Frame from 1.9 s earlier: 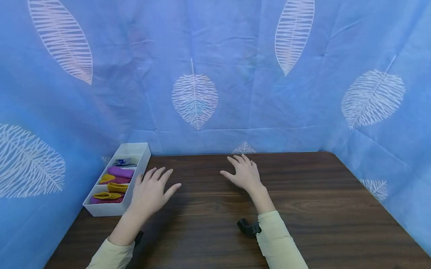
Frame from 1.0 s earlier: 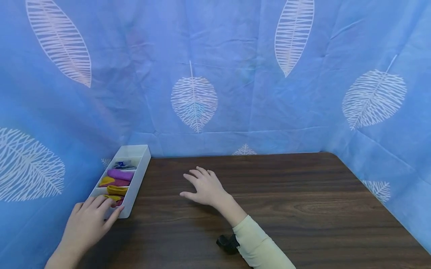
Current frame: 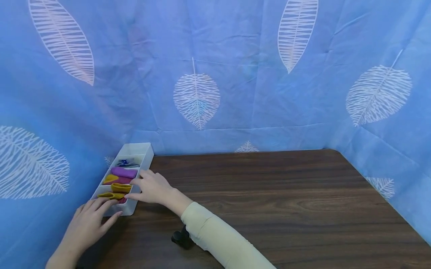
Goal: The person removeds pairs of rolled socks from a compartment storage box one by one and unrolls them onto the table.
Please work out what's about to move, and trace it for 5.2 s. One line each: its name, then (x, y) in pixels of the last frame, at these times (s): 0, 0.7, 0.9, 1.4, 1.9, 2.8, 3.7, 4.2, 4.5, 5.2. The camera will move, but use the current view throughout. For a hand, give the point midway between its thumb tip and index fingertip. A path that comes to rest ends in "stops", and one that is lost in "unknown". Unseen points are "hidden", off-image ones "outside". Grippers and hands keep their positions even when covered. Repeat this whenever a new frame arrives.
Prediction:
maroon sock with yellow cuff: (115, 194) (115, 194) (115, 194) (108, 197) (105, 199) (106, 192) (132, 186) (170, 180) (191, 179) (223, 189)
maroon sock with yellow cuff: (117, 193) (117, 193) (117, 193) (109, 197) (105, 198) (106, 192) (132, 187) (172, 181) (192, 179) (225, 189)
right hand: (134, 191) (128, 194) (129, 196) (127, 199) (126, 199) (127, 188) (157, 183) (186, 179) (204, 179) (235, 186)

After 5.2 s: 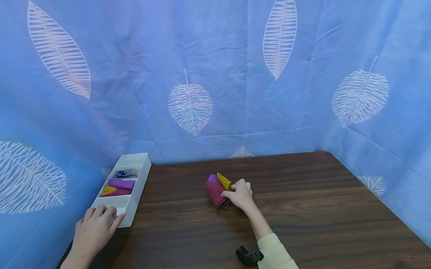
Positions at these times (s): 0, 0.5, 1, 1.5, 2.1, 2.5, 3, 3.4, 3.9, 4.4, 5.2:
maroon sock with yellow cuff: (218, 190) (222, 189) (220, 188) (220, 188) (220, 188) (219, 187) (225, 190) (228, 190) (230, 190) (226, 195) (224, 195)
maroon sock with yellow cuff: (219, 190) (222, 189) (221, 189) (220, 189) (221, 189) (220, 187) (225, 191) (228, 192) (230, 192) (224, 196) (223, 197)
left hand: (125, 217) (125, 216) (140, 200) (186, 186) (218, 188) (221, 192) (228, 190) (230, 191) (232, 195) (229, 185) (220, 179)
right hand: (231, 190) (236, 191) (232, 184) (231, 187) (230, 188) (229, 192) (235, 201) (235, 210) (235, 212) (237, 217) (239, 220)

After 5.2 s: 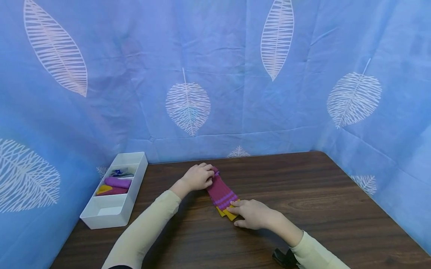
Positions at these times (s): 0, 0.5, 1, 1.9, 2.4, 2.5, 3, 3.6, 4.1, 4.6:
maroon sock with yellow cuff: (221, 194) (220, 193) (220, 192) (217, 192) (218, 192) (218, 191) (221, 186) (223, 188) (227, 195) (237, 201)
maroon sock with yellow cuff: (220, 195) (219, 195) (218, 193) (216, 193) (216, 193) (217, 193) (220, 188) (223, 191) (228, 197) (238, 203)
left hand: (217, 178) (213, 176) (214, 169) (201, 165) (201, 166) (200, 168) (195, 178) (198, 198) (213, 223) (235, 245)
right hand: (235, 217) (237, 219) (236, 224) (236, 228) (240, 228) (244, 227) (256, 209) (261, 194) (259, 182) (252, 177)

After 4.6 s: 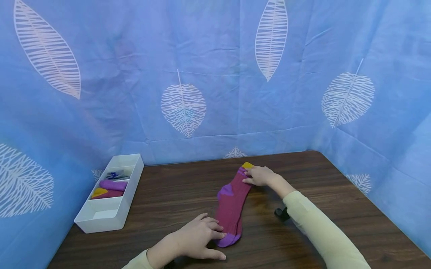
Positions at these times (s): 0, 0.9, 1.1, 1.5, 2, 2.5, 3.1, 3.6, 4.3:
maroon sock with yellow cuff: (233, 202) (244, 203) (246, 203) (245, 203) (248, 204) (265, 202) (287, 198) (302, 194) (319, 189)
maroon sock with yellow cuff: (234, 203) (247, 201) (248, 201) (247, 201) (250, 203) (266, 201) (290, 196) (306, 194) (329, 187)
left hand: (231, 246) (260, 250) (252, 237) (243, 209) (247, 192) (263, 191) (283, 186) (297, 183) (312, 178)
right hand: (248, 177) (246, 181) (248, 186) (254, 201) (264, 219) (287, 217) (314, 212) (333, 209) (357, 204)

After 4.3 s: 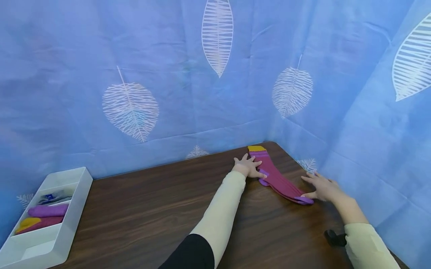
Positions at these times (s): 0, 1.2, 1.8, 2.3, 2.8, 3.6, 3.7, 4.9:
maroon sock with yellow cuff: (275, 178) (276, 176) (279, 176) (268, 178) (253, 186) (252, 192) (253, 191) (229, 203)
left hand: (269, 168) (269, 165) (271, 161) (261, 160) unknown
right hand: (306, 187) (303, 197) (307, 190) (298, 189) (284, 202) (278, 220) (278, 218) (246, 197)

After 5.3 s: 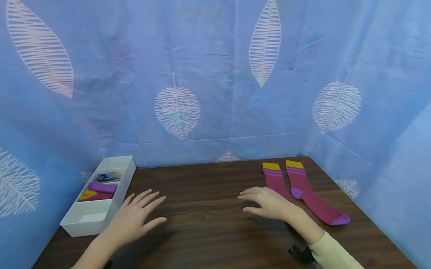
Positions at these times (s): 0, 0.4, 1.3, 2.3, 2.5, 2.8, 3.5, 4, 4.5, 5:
rolled maroon and purple sock pair: (98, 192) (98, 192) (98, 192) (98, 192) (98, 192) (98, 192) (94, 192) (94, 192) (93, 188) (105, 180)
left hand: (171, 208) (142, 214) (102, 223) stops
right hand: (246, 204) (223, 208) (166, 219) (119, 197) (116, 192) (114, 191) (110, 196) (114, 195) (110, 187) (120, 180)

